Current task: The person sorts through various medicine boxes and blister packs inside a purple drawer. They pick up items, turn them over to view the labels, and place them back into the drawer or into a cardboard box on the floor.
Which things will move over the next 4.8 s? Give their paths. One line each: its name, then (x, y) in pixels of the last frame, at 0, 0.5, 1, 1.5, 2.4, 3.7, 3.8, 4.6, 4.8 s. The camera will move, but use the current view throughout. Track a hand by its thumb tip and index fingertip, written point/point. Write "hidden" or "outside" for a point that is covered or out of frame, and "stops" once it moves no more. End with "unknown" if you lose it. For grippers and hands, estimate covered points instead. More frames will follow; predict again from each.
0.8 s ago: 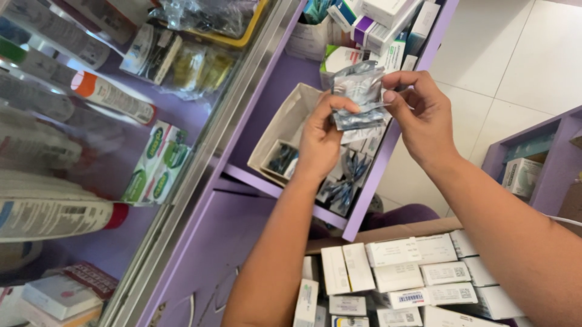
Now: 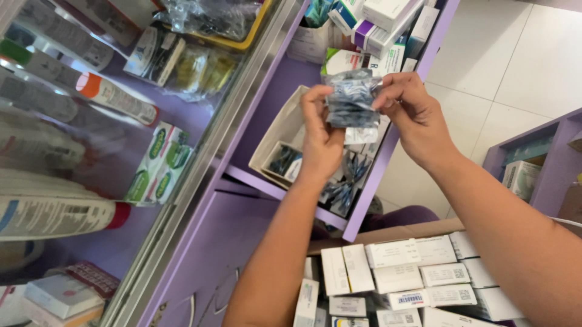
bunch of silver-blue foil medicine packs: (353, 98) (361, 100) (347, 96) (349, 95) (347, 102) (348, 121) (346, 124) (334, 125) (333, 125)
left hand: (346, 127)/(330, 89) (353, 126)/(349, 101) (347, 114)/(327, 87) (348, 106)/(337, 83) (327, 102)/(330, 88) (352, 138)/(348, 109) (341, 131)/(353, 120) (316, 119)/(360, 111) (318, 117)/(354, 105)
right hand: (384, 103)/(377, 107) (382, 99)/(389, 77) (364, 117)/(368, 102) (360, 122)/(373, 86) (363, 130)/(368, 118) (375, 144)/(369, 131) (372, 146)/(367, 132) (354, 154)/(350, 152) (349, 157)/(352, 155)

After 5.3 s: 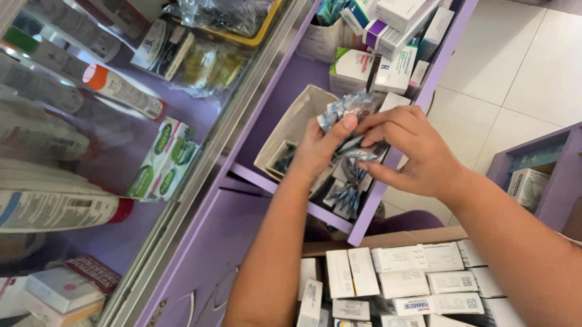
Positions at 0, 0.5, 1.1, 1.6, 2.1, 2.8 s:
bunch of silver-blue foil medicine packs: (350, 124) (354, 129) (357, 134) (369, 123) (371, 118) (385, 117)
left hand: (349, 120)/(358, 118) (355, 137)/(367, 118) (355, 139)/(368, 122) (385, 158)/(364, 97) (396, 145)/(356, 95) (363, 133)/(373, 108)
right hand: (366, 167)/(368, 144) (368, 155)/(372, 136) (371, 152)/(377, 124) (398, 137)/(386, 125) (400, 116)/(388, 111) (398, 111)/(399, 96)

